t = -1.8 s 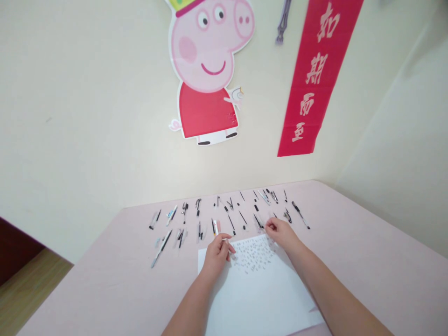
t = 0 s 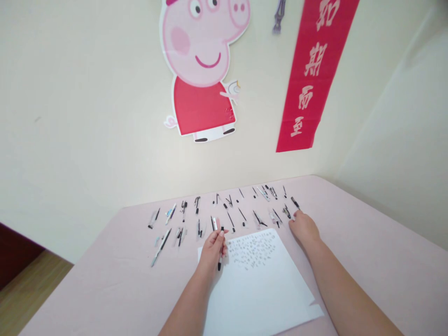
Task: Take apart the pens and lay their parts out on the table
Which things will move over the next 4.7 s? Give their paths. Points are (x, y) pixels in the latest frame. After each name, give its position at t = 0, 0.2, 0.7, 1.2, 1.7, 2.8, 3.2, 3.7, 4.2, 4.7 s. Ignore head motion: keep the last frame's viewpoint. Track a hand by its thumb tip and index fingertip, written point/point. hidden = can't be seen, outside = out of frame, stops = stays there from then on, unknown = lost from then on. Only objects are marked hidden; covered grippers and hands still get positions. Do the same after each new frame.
clear pen barrel with black grip: (221, 249) (222, 250) (219, 240) (225, 243) stops
thin black ink refill: hidden hidden (274, 218) (253, 216) (254, 217) (243, 228) hidden hidden hidden hidden
left hand: (225, 232)/(228, 233) (225, 232)/(228, 233) (227, 234)/(229, 232) (232, 241)/(235, 237) stops
right hand: (294, 221)/(294, 217) (294, 221)/(293, 217) (270, 214)/(270, 211) (249, 222)/(247, 226) (247, 222)/(246, 225) (240, 234)/(237, 236) (274, 210)/(269, 209) (285, 215)/(282, 209) (285, 214)/(282, 213) (277, 211)/(273, 209)

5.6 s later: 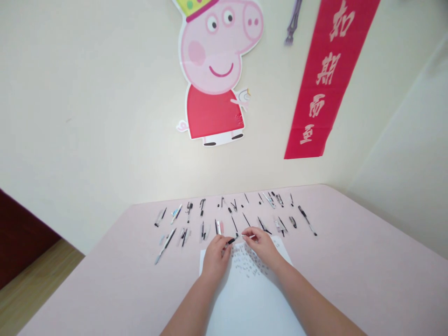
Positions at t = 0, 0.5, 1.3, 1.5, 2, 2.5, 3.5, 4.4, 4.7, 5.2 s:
small silver pen tip cone: (242, 234) (240, 239) (239, 241) (239, 241) (239, 242) (240, 242) (239, 243) (241, 244) (241, 244) (231, 229)
left hand: (230, 245)/(235, 240) (232, 247)/(236, 242) (232, 247)/(237, 243) (231, 247)/(237, 244) (232, 247)/(237, 244) (233, 248)/(238, 245) (233, 247)/(237, 244) (233, 248)/(238, 245) (233, 247)/(237, 244) (228, 241)/(223, 228)
right hand: (244, 237)/(243, 236) (242, 241)/(240, 240) (242, 243)/(239, 243) (241, 243)/(238, 243) (241, 243)/(239, 244) (242, 239)/(242, 246) (241, 243)/(240, 245) (242, 243)/(242, 247) (241, 243)/(242, 247) (242, 245)/(234, 238)

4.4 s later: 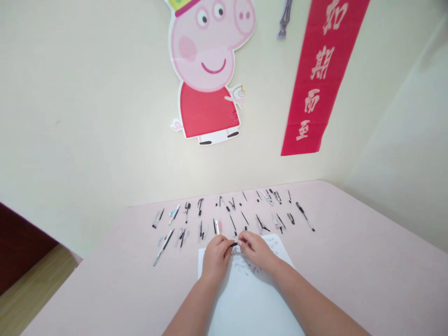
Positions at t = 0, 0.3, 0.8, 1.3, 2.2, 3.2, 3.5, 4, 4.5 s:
clear pen barrel with black grip: (232, 245) (232, 246) (223, 243) (233, 255) (243, 249) stops
small silver pen tip cone: (239, 243) (239, 243) (228, 228) (229, 238) (230, 258) stops
left hand: (231, 247)/(236, 244) (231, 246)/(235, 243) (226, 240)/(221, 227) (230, 243)/(230, 233) (218, 242)/(222, 238) (218, 247)/(225, 246) stops
right hand: (240, 242)/(240, 246) (239, 242)/(240, 246) (239, 244)/(232, 237) (241, 243)/(234, 238) (233, 261)/(230, 261) (233, 264)/(230, 266) stops

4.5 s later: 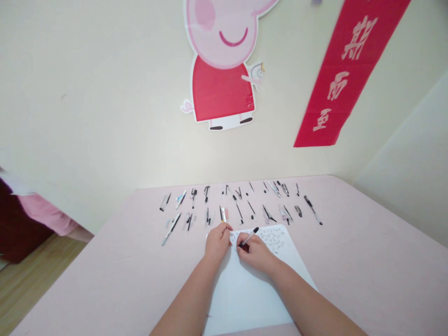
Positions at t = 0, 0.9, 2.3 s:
clear pen barrel with black grip: (249, 237) (252, 235) (295, 224)
right hand: (242, 249)/(238, 251) (243, 246)/(240, 247) (297, 214)/(293, 207)

